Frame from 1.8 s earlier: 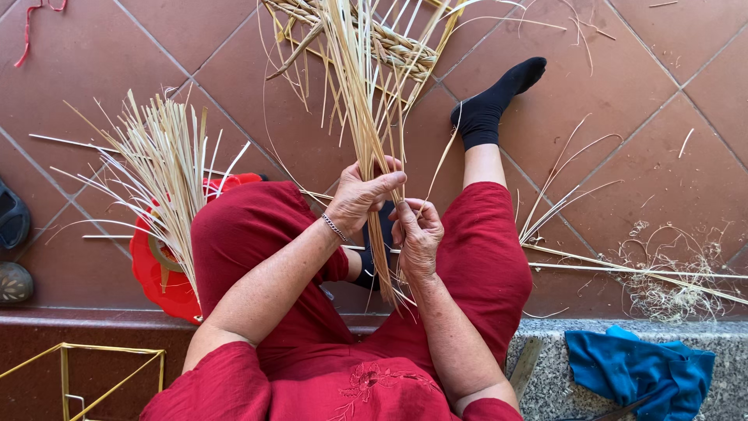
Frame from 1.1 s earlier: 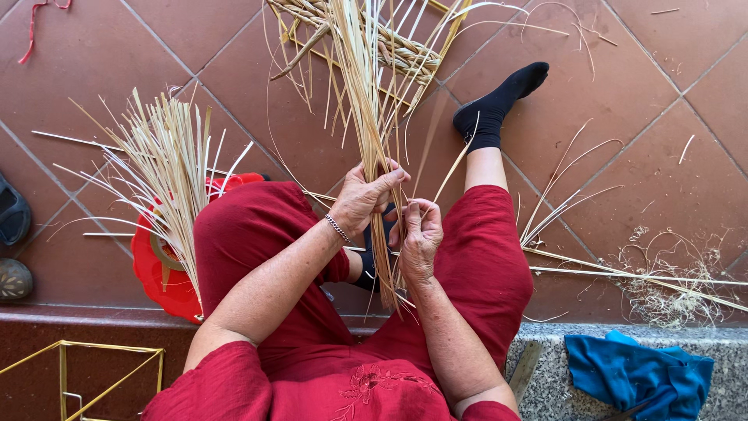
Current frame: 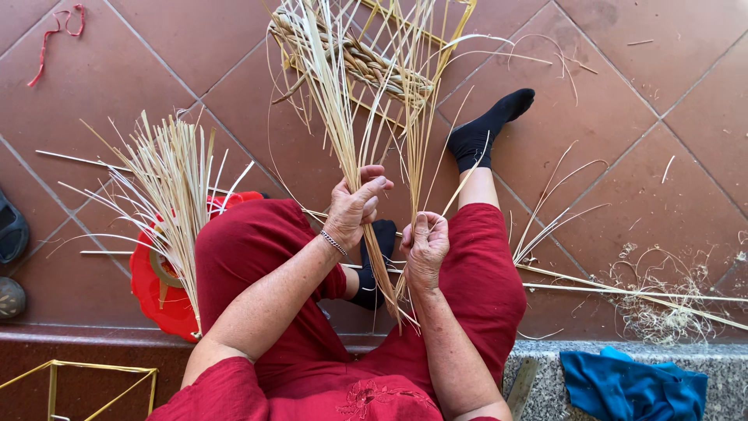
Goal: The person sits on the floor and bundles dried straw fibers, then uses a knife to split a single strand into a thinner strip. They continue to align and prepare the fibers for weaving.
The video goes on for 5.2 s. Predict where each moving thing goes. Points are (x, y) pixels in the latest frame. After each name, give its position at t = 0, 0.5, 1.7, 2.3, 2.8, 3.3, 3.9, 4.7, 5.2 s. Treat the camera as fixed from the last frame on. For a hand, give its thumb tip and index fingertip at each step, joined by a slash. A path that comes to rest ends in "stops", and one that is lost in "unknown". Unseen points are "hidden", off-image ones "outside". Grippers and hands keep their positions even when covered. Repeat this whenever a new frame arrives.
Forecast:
bundle of dried straw strips: (346, 158) (350, 156) (363, 157) (362, 156) (370, 159) (349, 147) (347, 159) (374, 142) (333, 139)
small bunch of straw strands: hidden hidden hidden hidden hidden (573, 237) (540, 247) hidden hidden
left hand: (379, 182)/(379, 170) (385, 183)/(387, 167) (385, 183)/(393, 184) (387, 184)/(383, 184) (385, 179)/(386, 179) (365, 144)/(374, 154) (358, 150)/(361, 159) (387, 125)/(398, 139) (338, 117)/(350, 129)
right hand: (422, 216)/(421, 217) (419, 215)/(417, 217) (398, 223)/(398, 225) (401, 226)/(398, 225) (399, 220)/(393, 214) (589, 243)/(573, 218) (548, 244)/(555, 241) (406, 231)/(396, 222) (416, 275)/(413, 267)

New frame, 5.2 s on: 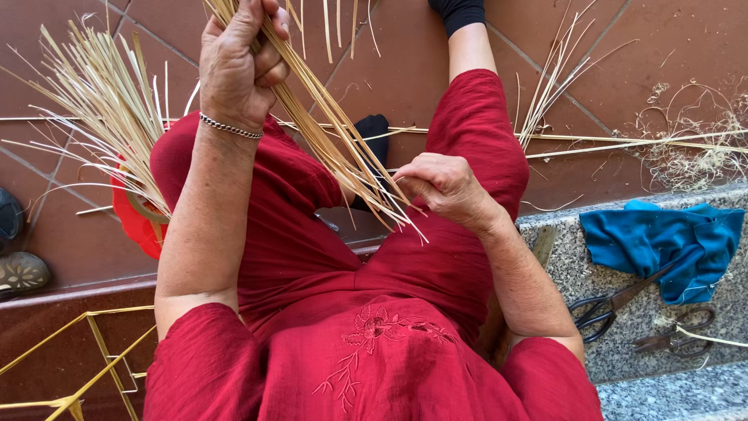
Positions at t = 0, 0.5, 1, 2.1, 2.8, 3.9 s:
bundle of dried straw strips: (251, 29) (263, 48) (315, 59) (319, 48) (294, 53) (432, 82)
left hand: outside/(268, 10) (260, 10)/(282, 27) (324, 39)/(342, 57) (332, 30)/(351, 43) (302, 26)/(323, 39) (477, 128)/(483, 123)
right hand: (399, 181)/(392, 173) (577, 120)/(565, 114) (374, 164)/(366, 126) (377, 156)/(377, 137) (512, 126)/(514, 122) (462, 160)/(471, 155)

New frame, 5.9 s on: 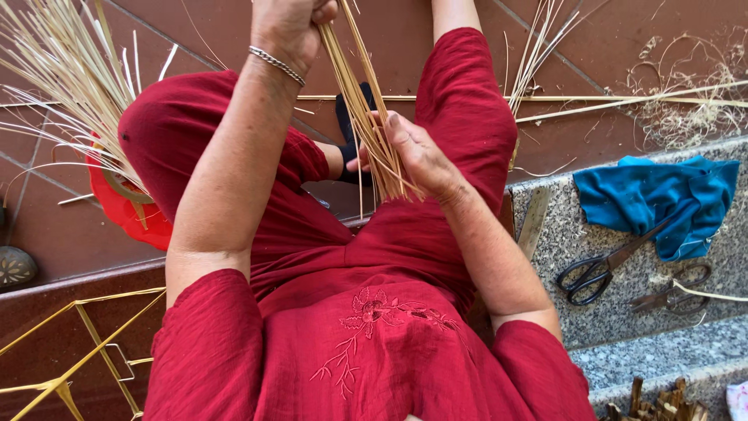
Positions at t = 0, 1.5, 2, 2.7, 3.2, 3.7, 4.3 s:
bundle of dried straw strips: (327, 18) outside outside outside outside (546, 34) (486, 101)
large black-handled scissors: (618, 256) (618, 256) (618, 256) (618, 256) (618, 256) (618, 256) (623, 283)
left hand: outside outside outside outside outside (595, 34)/(589, 37) (519, 123)/(521, 120)
right hand: (385, 121)/(359, 118) (370, 154)/(369, 170) (358, 138)/(365, 142) (399, 30)/(406, 16) (385, 35)/(383, 56) (387, 135)/(399, 106) (570, 297)/(588, 304)

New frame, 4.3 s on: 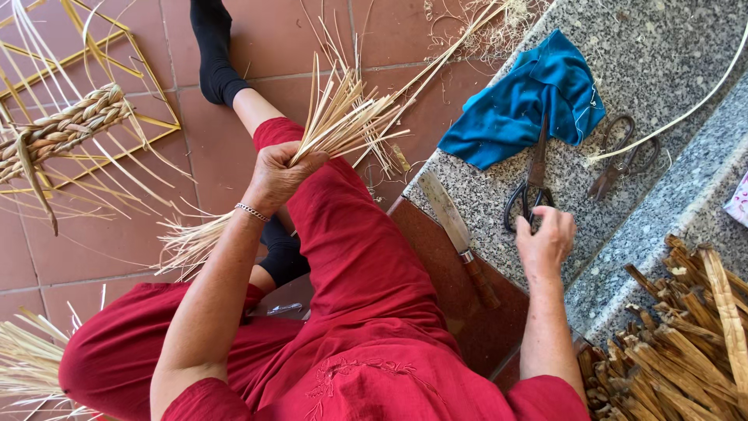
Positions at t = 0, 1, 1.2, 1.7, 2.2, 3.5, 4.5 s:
bundle of dried straw strips: (286, 166) (290, 173) (293, 174) (296, 185) (300, 194) (19, 145) (87, 218)
large black-handled scissors: (536, 178) (500, 211) (443, 206) (441, 186) (430, 177) (506, 173) (506, 173)
left hand: (323, 158)/(325, 153) (321, 156)/(317, 154) (327, 158)/(321, 155) (328, 170)/(324, 165) (334, 189)/(335, 181) (9, 67)/(37, 99) outside
right hand: (515, 221)/(531, 214) (507, 239)/(487, 212) (444, 230)/(437, 197) (430, 199)/(428, 184) (428, 193)/(417, 175) (371, 173)/(385, 121) (182, 255)/(183, 262)

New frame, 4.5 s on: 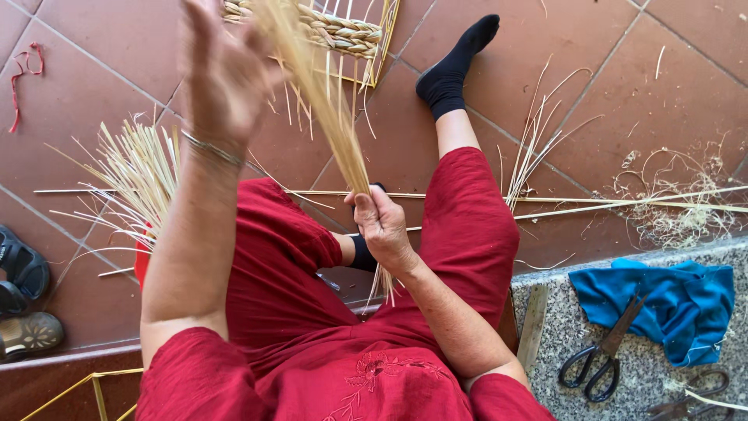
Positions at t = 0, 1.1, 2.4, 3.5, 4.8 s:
bundle of dried straw strips: (327, 117) (300, 79) (401, 73) (639, 100) (595, 97)
left hand: (205, 27)/outside (309, 111)/(331, 114) (396, 104)/(409, 88) (500, 122)/(494, 105) (542, 109)/(511, 97)
right hand: (359, 198)/(349, 201) (343, 222)/(349, 198) (409, 217)/(413, 192) (614, 134)/(610, 119) (561, 141)/(550, 133)

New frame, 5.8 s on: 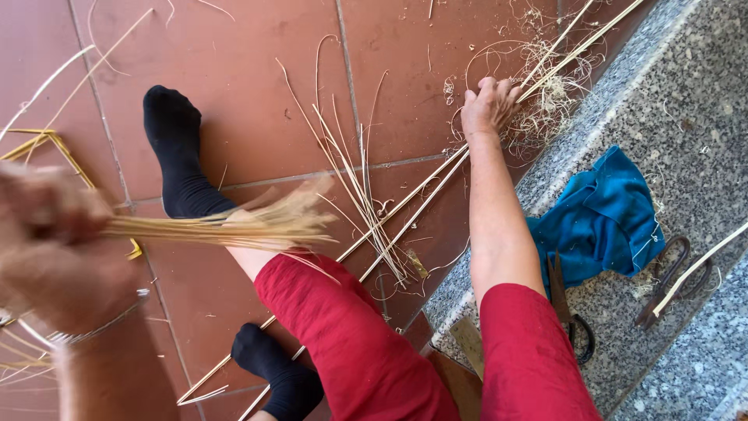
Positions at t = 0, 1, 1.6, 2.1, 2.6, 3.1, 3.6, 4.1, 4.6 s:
bundle of dried straw strips: (99, 225) (327, 258) (282, 324) (264, 319) (284, 333) (263, 353) (233, 354) (267, 331) (290, 343)
single thin curly fiber: (505, 99) (400, 253) (367, 316) (357, 302) (343, 334) (321, 360) (310, 352) (317, 370) (323, 401)
left hand: (17, 174)/(45, 199) (356, 273)/(355, 267) (314, 322)/(317, 334) (291, 321)/(296, 338) (316, 338)/(315, 352) (295, 357)/(303, 366) (272, 358)/(278, 365) (300, 345)/(302, 346) (317, 369)/(314, 371)
right hand: (468, 93)/(478, 88) (391, 263)/(396, 257) (382, 336)/(368, 307) (541, 214)/(543, 221) (380, 331)/(370, 311) (356, 354)/(354, 358) (335, 343)/(337, 336) (337, 384)/(332, 373) (294, 419)/(303, 413)

